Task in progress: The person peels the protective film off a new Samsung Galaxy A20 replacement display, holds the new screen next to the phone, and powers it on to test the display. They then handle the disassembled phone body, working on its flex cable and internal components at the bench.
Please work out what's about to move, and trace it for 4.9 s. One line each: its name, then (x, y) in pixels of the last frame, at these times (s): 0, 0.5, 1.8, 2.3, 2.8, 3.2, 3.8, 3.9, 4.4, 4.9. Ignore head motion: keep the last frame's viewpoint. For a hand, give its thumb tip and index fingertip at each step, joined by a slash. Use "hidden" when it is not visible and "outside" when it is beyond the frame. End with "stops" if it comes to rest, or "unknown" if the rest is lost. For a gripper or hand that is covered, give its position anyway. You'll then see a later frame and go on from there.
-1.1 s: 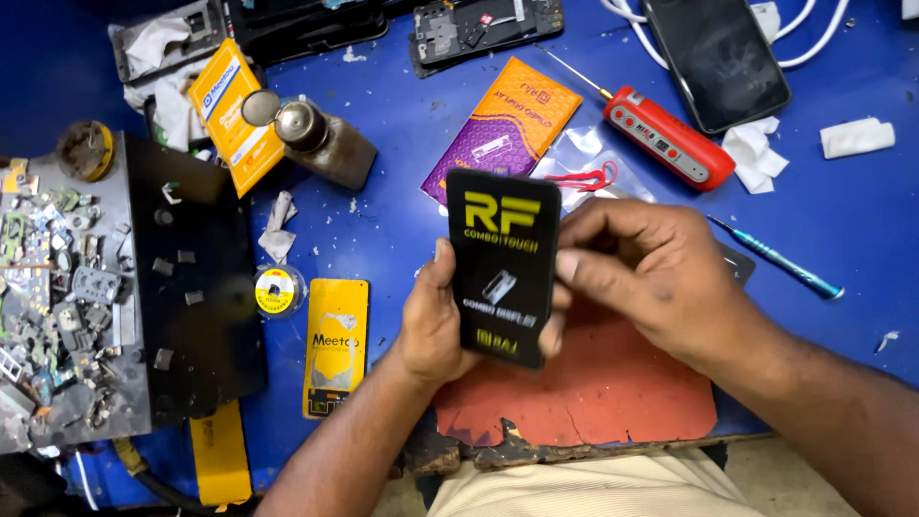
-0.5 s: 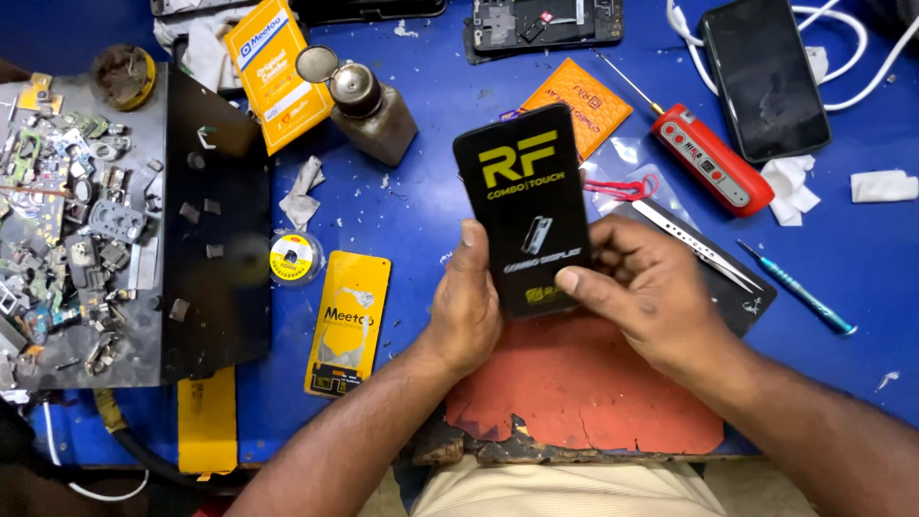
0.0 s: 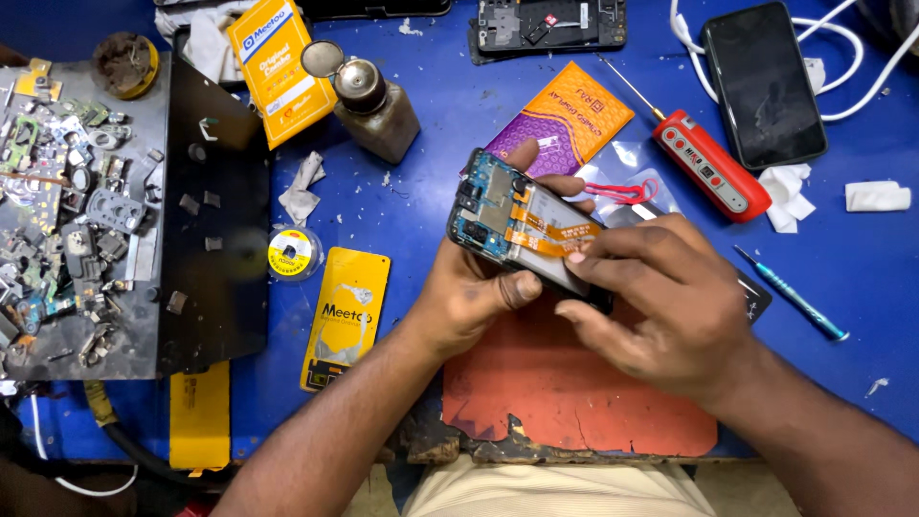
opened phone with RF replacement display: (528, 230) (520, 226) (571, 300) (576, 303) (541, 240) (504, 208) (526, 221) (528, 227) (530, 233) (517, 236)
metal tweezers: (646, 214) (646, 214) (735, 277) (731, 282) (770, 237) (599, 275) (591, 252) (584, 262) (568, 274) (598, 264)
left hand: (535, 285)/(524, 147) (521, 271)/(513, 146) (579, 316)/(602, 221) (582, 320)/(606, 225) (579, 270)/(531, 166) (556, 229)/(466, 134) (585, 270)/(506, 169) (588, 272)/(509, 182) (583, 274)/(499, 188) (562, 262)/(484, 193)
right hand: (569, 309)/(586, 266) (708, 217)/(708, 191) (687, 290)/(727, 260) (681, 292)/(719, 267) (782, 222)/(755, 205) (557, 322)/(568, 242) (616, 269)/(601, 229) (608, 279)/(584, 237) (604, 293)/(572, 250) (606, 294)/(574, 253)

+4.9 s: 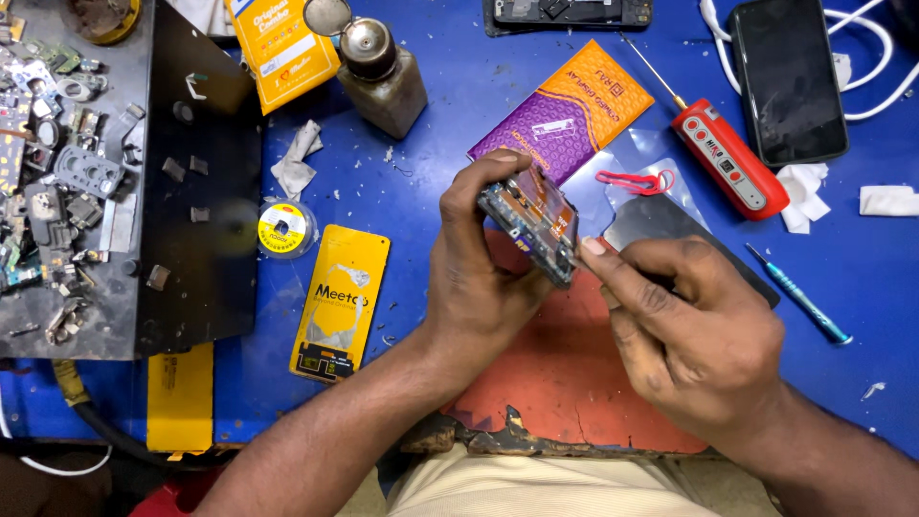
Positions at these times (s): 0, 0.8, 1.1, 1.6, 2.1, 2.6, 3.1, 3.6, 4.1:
opened phone with RF replacement display: (531, 223) (559, 190) (569, 194) (552, 208) (552, 207) (560, 189) (569, 264) (585, 299) (587, 306)
metal tweezers: (611, 256) (647, 245) (665, 243) (639, 254) (638, 255) (686, 260) (721, 308) (707, 287) (677, 278)
left hand: (575, 252)/(502, 174) (554, 208)/(510, 143) (460, 172)/(569, 160) (467, 179)/(581, 184) (466, 178)/(582, 184) (561, 226)/(530, 145) (548, 293)/(601, 174) (557, 321)/(633, 246) (554, 322)/(614, 293)
right hand: (621, 289)/(593, 244) (598, 261)/(603, 232) (606, 269)/(599, 241) (587, 285)/(572, 247) (587, 286)/(572, 251) (622, 248)/(639, 222) (628, 267)/(636, 244) (627, 265)/(631, 243) (622, 271)/(641, 261)

